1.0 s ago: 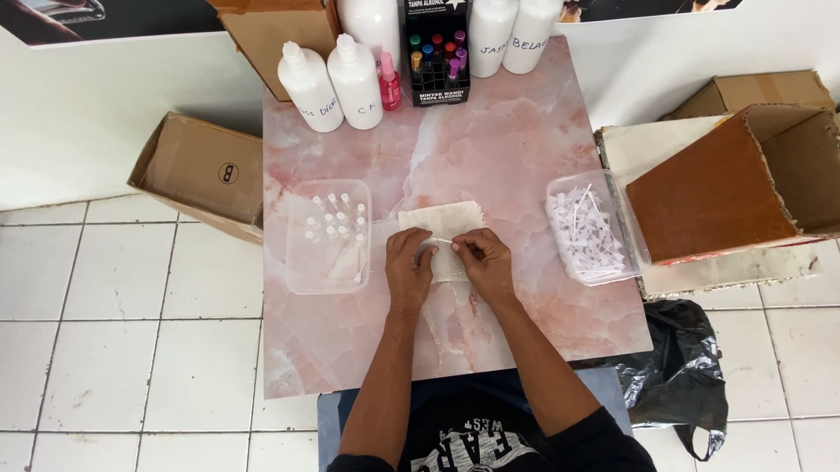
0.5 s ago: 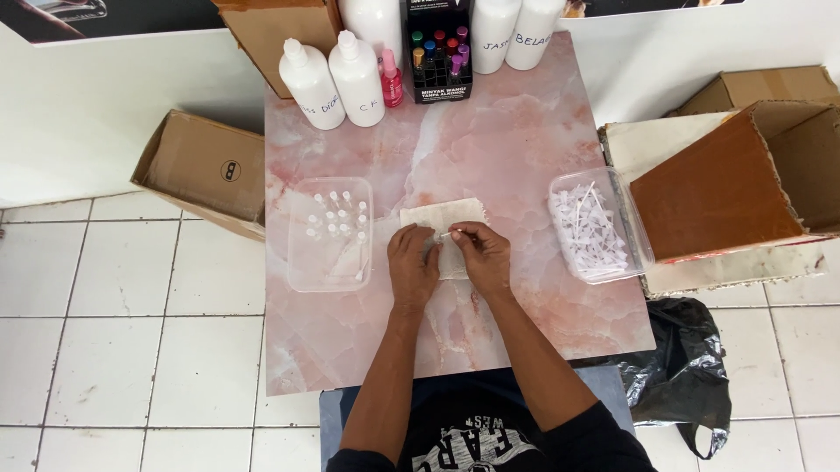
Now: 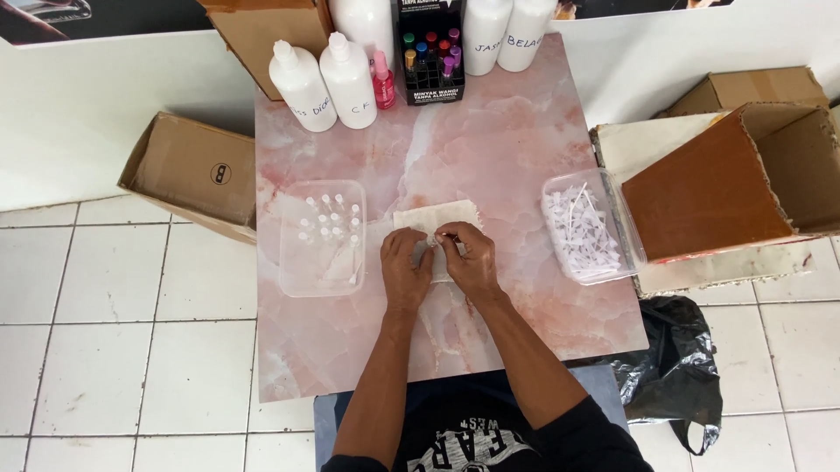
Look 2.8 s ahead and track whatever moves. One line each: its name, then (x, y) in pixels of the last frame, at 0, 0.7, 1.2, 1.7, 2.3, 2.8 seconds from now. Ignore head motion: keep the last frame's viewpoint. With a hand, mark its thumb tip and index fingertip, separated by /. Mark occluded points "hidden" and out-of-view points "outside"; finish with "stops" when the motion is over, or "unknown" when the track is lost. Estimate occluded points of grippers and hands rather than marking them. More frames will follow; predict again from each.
right hand: (436, 235)/(435, 233) (446, 235)/(453, 233) (432, 238)/(436, 237) (447, 238)/(458, 237) (453, 232)/(457, 231) (447, 236)/(449, 225)

